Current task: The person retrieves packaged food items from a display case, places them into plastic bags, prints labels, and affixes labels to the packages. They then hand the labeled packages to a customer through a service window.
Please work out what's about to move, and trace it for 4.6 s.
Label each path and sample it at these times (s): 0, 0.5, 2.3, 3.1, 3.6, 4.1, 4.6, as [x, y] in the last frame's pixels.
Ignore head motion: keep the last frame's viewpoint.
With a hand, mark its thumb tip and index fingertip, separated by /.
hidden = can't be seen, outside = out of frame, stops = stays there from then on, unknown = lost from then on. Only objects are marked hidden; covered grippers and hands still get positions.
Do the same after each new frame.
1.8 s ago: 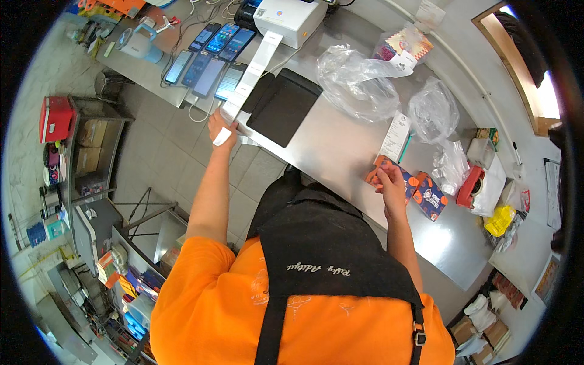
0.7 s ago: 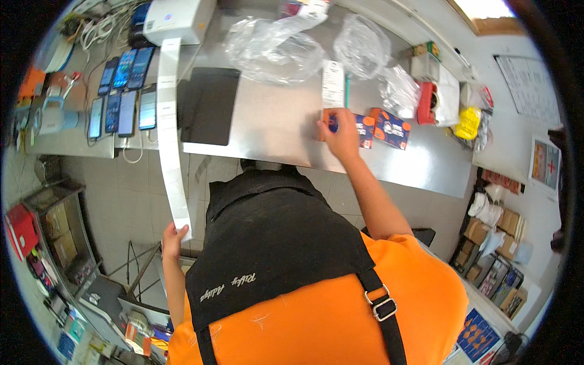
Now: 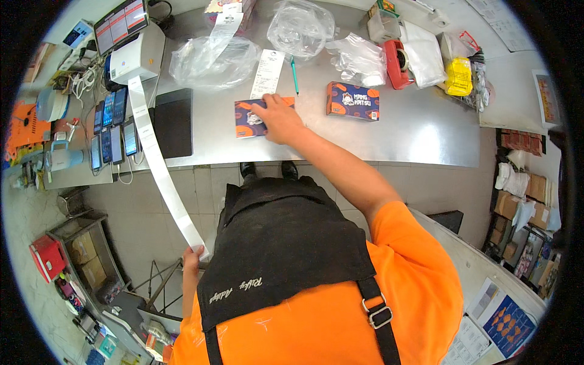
blue and orange food box: [353, 101] [350, 100] [330, 97] [343, 106] [342, 109] [340, 112] [346, 112]
clear plastic bag: [300, 29] [300, 29] [300, 29] [300, 29] [300, 29] [300, 29] [294, 44]
long white label strip: [157, 166] [157, 166] [138, 118] stops
small white sticker label: hidden hidden [158, 171] [114, 60] [108, 65] [194, 82] [253, 58]
left hand: [202, 247]/[200, 244] [215, 255]/[211, 251] [161, 149]/[150, 140] [133, 32]/[116, 23] [129, 32]/[109, 25] [228, 63]/[229, 54] [264, 54]/[272, 45]
right hand: [269, 130]/[253, 109] [348, 116]/[343, 92] [340, 115]/[337, 93] [347, 121]/[347, 103] [342, 121]/[344, 101] [334, 128]/[341, 106] [334, 105]/[340, 95]

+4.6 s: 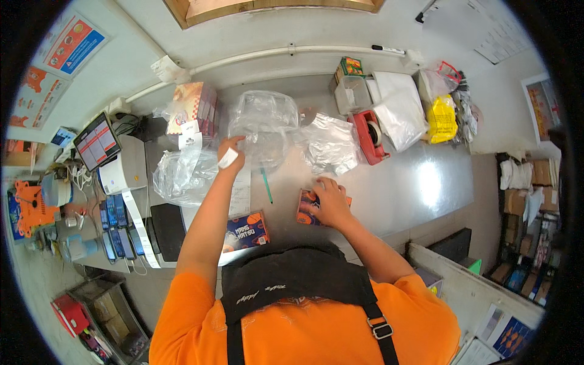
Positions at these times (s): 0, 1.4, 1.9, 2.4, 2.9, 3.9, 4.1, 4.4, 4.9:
blue and orange food box: [245, 232] [245, 232] [245, 232] [245, 232] [245, 232] [245, 232] [245, 232] [245, 232] [262, 221]
blue and orange food box: [321, 207] [311, 208] [311, 208] [323, 207] [335, 210] [325, 221] [323, 226] [328, 218] [321, 225]
clear plastic bag: [262, 141] [240, 207] [232, 207] [251, 209] [306, 219] [324, 221] [322, 225] [330, 219] [325, 228]
small white sticker label: [228, 158] [217, 235] [215, 236] [212, 243] [271, 231] [291, 252] [291, 248] [293, 252] [291, 247]
left hand: [238, 152]/[243, 140] [222, 216]/[213, 188] [223, 216]/[228, 203] [229, 218]/[227, 199] [286, 224]/[290, 203] [300, 238]/[297, 217] [298, 237]/[298, 218] [301, 237]/[301, 225] [303, 229]/[302, 221]
right hand: [309, 202]/[314, 188] [286, 214]/[279, 204] [270, 219]/[269, 196] [324, 222]/[316, 201] [332, 226]/[334, 176] [322, 224]/[300, 219] [319, 228]/[299, 222] [272, 234]/[263, 219] [275, 235]/[253, 206]

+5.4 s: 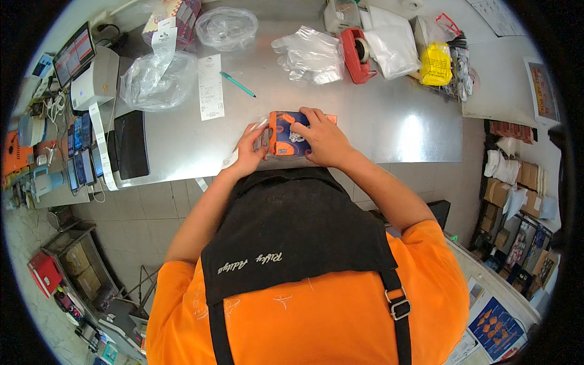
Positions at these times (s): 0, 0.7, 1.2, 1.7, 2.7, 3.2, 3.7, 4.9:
blue and orange food box: [299, 133] [298, 140] [310, 141] [308, 146] [292, 135] [288, 129] [294, 128] [182, 150]
clear plastic bag: [294, 137] [294, 143] [306, 142] [303, 142] [289, 139] [288, 138] [297, 131] [178, 152]
small white sticker label: [230, 160] [248, 181] [217, 171] [220, 166] [226, 157] [233, 152] [260, 112] [178, 187]
left hand: [266, 150]/[269, 127] [264, 161]/[268, 135] [266, 143]/[273, 128] [249, 127]/[264, 106] [271, 146]/[267, 131] [283, 162]/[299, 127] [296, 125]/[312, 124] [166, 156]/[163, 160]
right hand: [308, 151]/[291, 129] [300, 150]/[285, 132] [353, 125]/[348, 128] [349, 124]/[343, 121] [305, 144]/[302, 131] [292, 139]/[289, 133] [316, 158]/[323, 143] [347, 11]/[347, 10]

